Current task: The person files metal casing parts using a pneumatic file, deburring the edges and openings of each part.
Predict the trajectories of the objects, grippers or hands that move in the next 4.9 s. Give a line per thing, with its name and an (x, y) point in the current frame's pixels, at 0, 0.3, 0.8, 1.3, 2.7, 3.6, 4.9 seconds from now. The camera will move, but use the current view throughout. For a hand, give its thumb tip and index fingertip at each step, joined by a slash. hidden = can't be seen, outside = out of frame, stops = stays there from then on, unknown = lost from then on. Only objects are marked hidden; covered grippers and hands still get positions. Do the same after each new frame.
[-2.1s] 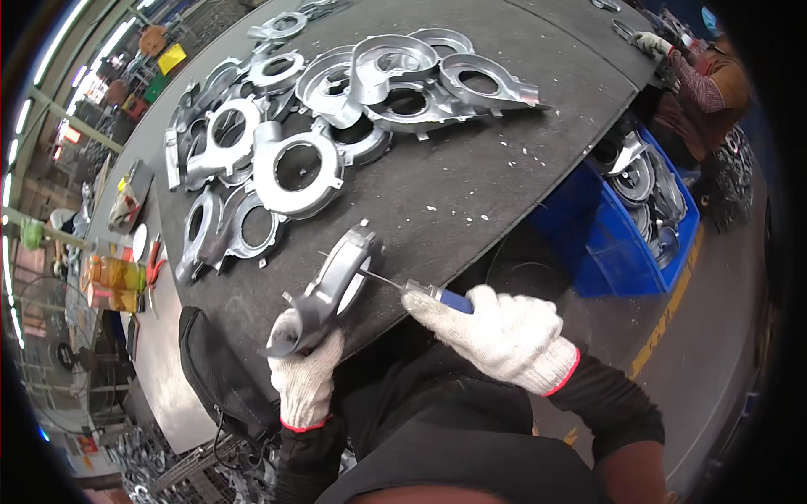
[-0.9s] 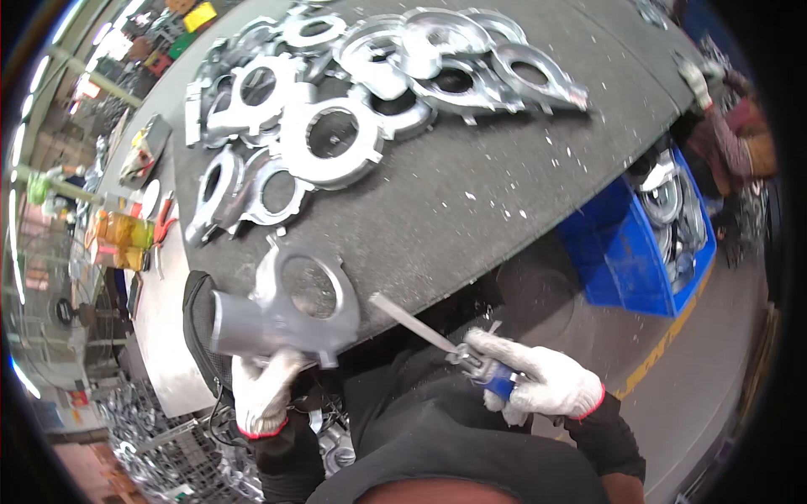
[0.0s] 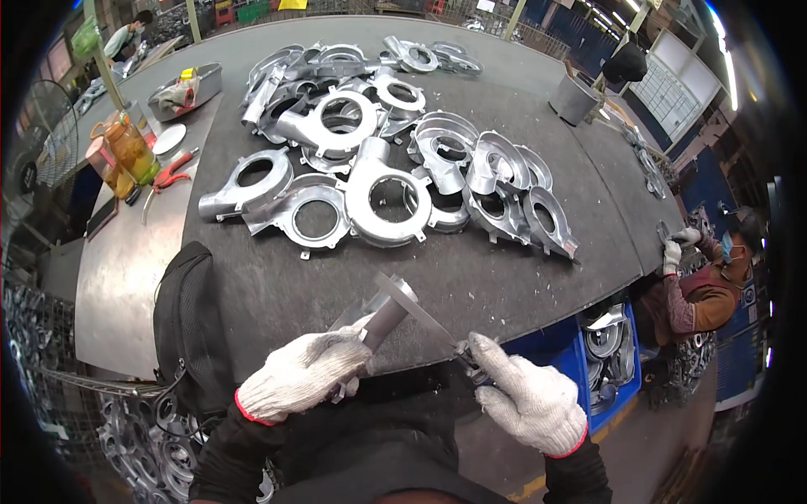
blue pneumatic file: (472, 358) (465, 365) (462, 409) (453, 413) (439, 379) (458, 384) (453, 447)
silver metal casing: (368, 328) (371, 328) (369, 342) (361, 342) (365, 342) (373, 340) (365, 392)
left hand: (361, 344)/(360, 355) (369, 354)/(367, 356) (375, 381)/(378, 369) (372, 389)/(370, 372) (371, 410)/(357, 352) (372, 405)/(365, 373) (347, 446)/(400, 425)
right hand: (474, 399)/(472, 337) (483, 410)/(469, 357) (490, 423)/(458, 386) (475, 427)/(446, 387) (455, 409)/(444, 349) (468, 417)/(465, 354) (471, 440)/(462, 440)

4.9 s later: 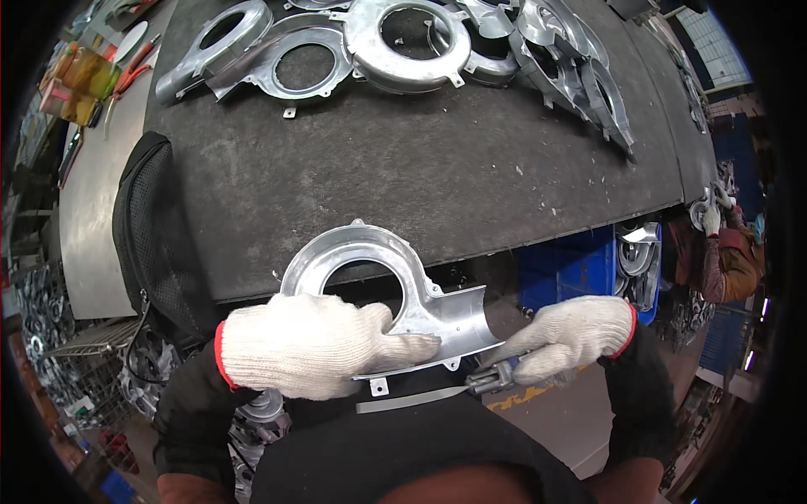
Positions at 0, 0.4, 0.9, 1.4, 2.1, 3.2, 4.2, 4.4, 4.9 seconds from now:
blue pneumatic file: (487, 379) (478, 379) (478, 364) (454, 357) (463, 346) (464, 350) (462, 358) (473, 338) (466, 382)
silver metal casing: (376, 300) (374, 302) (388, 255) (361, 234) (362, 222) (359, 266) (359, 272) (357, 270) (371, 273)
left hand: (354, 377)/(423, 347) (354, 357)/(436, 337) (386, 383)/(396, 270) (385, 355)/(362, 253) (418, 361)/(391, 238) (341, 360)/(338, 305) (345, 372)/(337, 313) (341, 379)/(331, 312) (382, 368)/(376, 300)
right hand: (513, 379)/(495, 366) (503, 376)/(500, 362) (491, 386)/(474, 320) (462, 388)/(453, 314) (462, 377)/(469, 301) (480, 397)/(467, 317) (486, 402)/(472, 329) (494, 388)/(482, 311) (493, 389)/(449, 355)

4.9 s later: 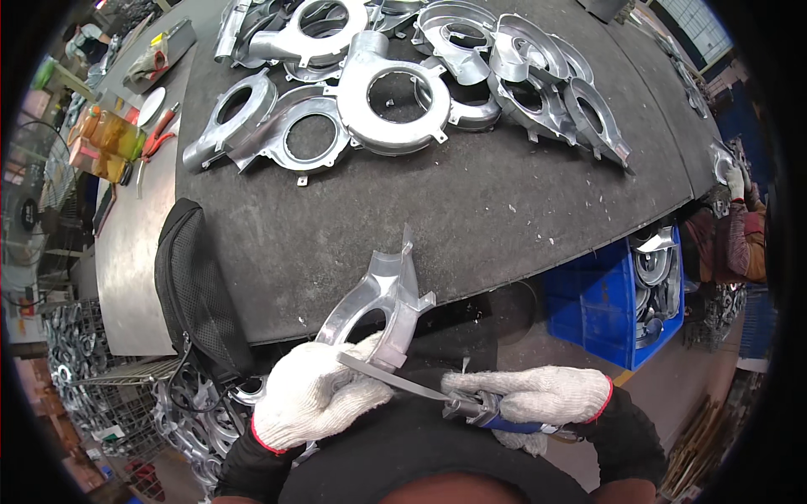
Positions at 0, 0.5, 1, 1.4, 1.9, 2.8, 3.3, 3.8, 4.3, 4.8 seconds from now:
blue pneumatic file: (469, 406) (488, 363) (487, 382) (509, 356) (552, 312) (514, 358) (499, 418) (504, 419) (510, 401) (486, 382)
silver metal casing: (376, 315) (384, 310) (384, 310) (396, 302) (407, 257) (420, 282) (409, 344) (412, 346) (405, 309) (377, 273)
left hand: (387, 392)/(381, 337) (427, 412)/(386, 339) (422, 399)/(386, 347) (434, 385)/(398, 332) (418, 360)/(433, 272) (408, 385)/(416, 315) (374, 423)/(439, 396) (382, 412)/(443, 388) (400, 422)/(413, 346) (423, 374)/(393, 285)
right hand: (490, 410)/(456, 383) (504, 405)/(488, 358) (507, 409)/(483, 345) (517, 403)/(514, 339) (560, 363)/(571, 283) (524, 396)/(518, 323) (522, 417)/(488, 400) (530, 417)/(500, 399) (529, 417)/(506, 364) (490, 412)/(490, 342)

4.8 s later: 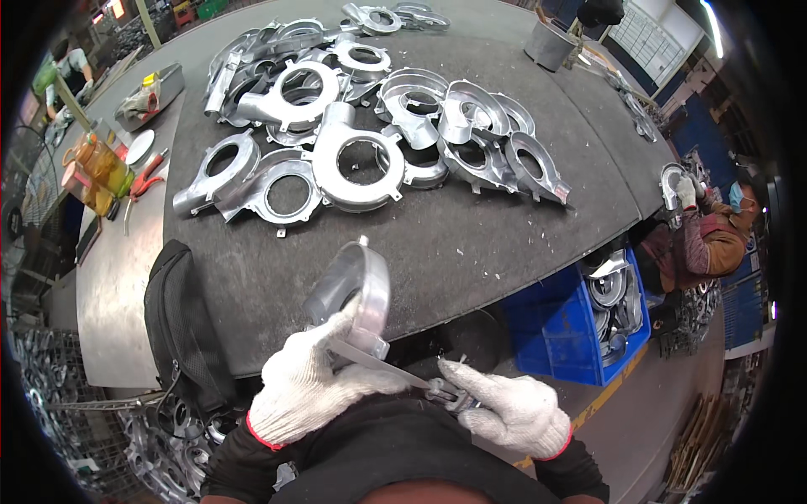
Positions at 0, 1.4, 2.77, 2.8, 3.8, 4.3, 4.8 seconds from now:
blue pneumatic file: (448, 394) (460, 369) (422, 364) (423, 365) (435, 364) (434, 366) (419, 376)
silver metal casing: (351, 306) (351, 339) (336, 333) (336, 336) (328, 336) stops
left hand: (392, 388)/(363, 316) (339, 421)/(335, 371) (357, 397)/(351, 363) (364, 406)/(356, 366) (344, 373)/(342, 348) (352, 382)/(344, 356) (347, 389)/(348, 351)
right hand: (455, 420)/(447, 360) (475, 393)/(455, 333) (438, 405)/(423, 349) (438, 401)/(424, 346) (451, 395)/(436, 329) (448, 397)/(430, 335) (437, 401)/(413, 348)

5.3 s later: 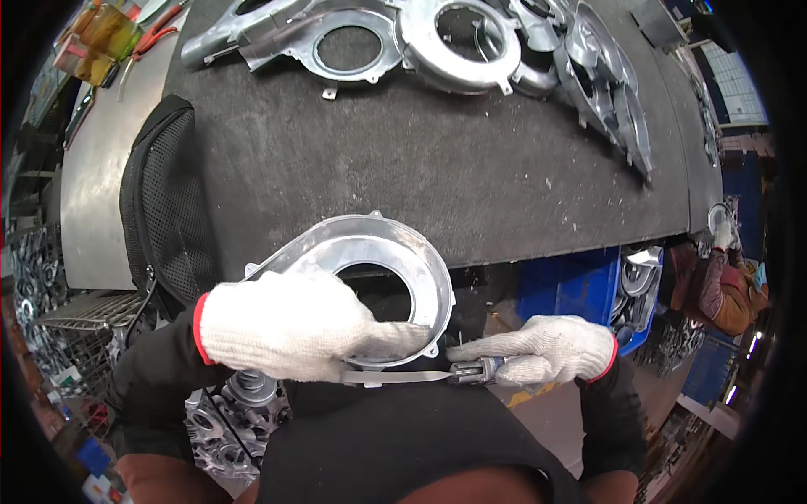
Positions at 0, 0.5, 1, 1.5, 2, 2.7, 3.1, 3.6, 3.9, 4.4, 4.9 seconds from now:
blue pneumatic file: (472, 372) (473, 379) (478, 366) (452, 356) (468, 324) (462, 321) (476, 314) (466, 347) (471, 351) (462, 347) (454, 374)
silver metal casing: (357, 290) (356, 295) (374, 272) (363, 266) (357, 267) (395, 249) (400, 249) (371, 287) (372, 288) (371, 290) (375, 302)
left hand: (355, 365)/(426, 335) (343, 358)/(405, 330) (389, 378)/(385, 280) (397, 354)/(380, 296) (398, 374)/(370, 318) (424, 305)/(404, 192) (401, 268)/(417, 203) (377, 354)/(399, 287) (382, 335)/(400, 277) (373, 339)/(392, 273) (360, 387)/(390, 305)
right hand: (497, 385)/(457, 351) (498, 387)/(466, 359) (494, 387)/(481, 325) (460, 388)/(455, 323) (475, 358)/(472, 284) (465, 352)/(469, 285) (474, 354)/(480, 283) (468, 387)/(474, 318) (472, 388)/(482, 312) (463, 391)/(466, 316) (477, 395)/(445, 342)

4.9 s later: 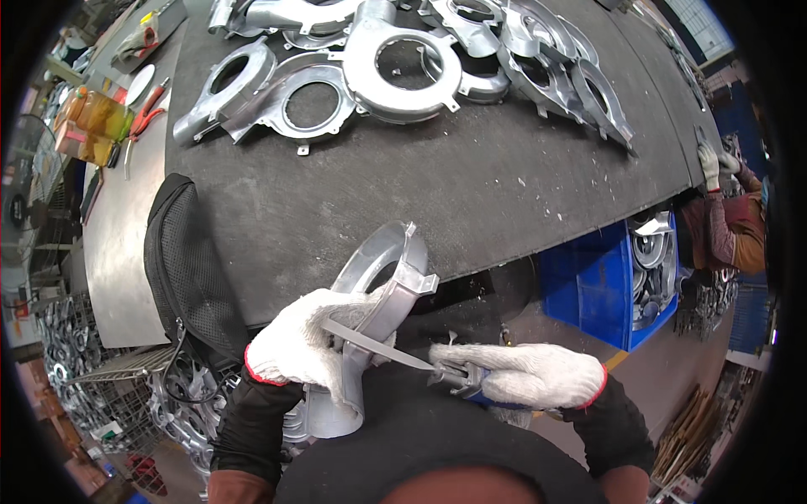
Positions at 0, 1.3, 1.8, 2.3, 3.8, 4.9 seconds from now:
blue pneumatic file: (454, 377) (470, 336) (463, 195) (450, 207) (499, 333) (467, 342)
silver metal casing: (368, 321) (139, 373) hidden hidden hidden hidden
silver metal casing: (300, 102) (300, 102) (300, 102) (309, 187) (398, 236) (366, 247)
left hand: (362, 396)/(386, 322) (162, 439)/(155, 387) (320, 174)/(294, 129) (398, 164)/(382, 123) (377, 310)/(361, 262) (377, 319)/(340, 284)
right hand: (476, 392)/(444, 348) (493, 378)/(461, 306) (463, 242)/(477, 182) (452, 250)/(461, 185) (505, 375)/(507, 312) (480, 380)/(484, 322)

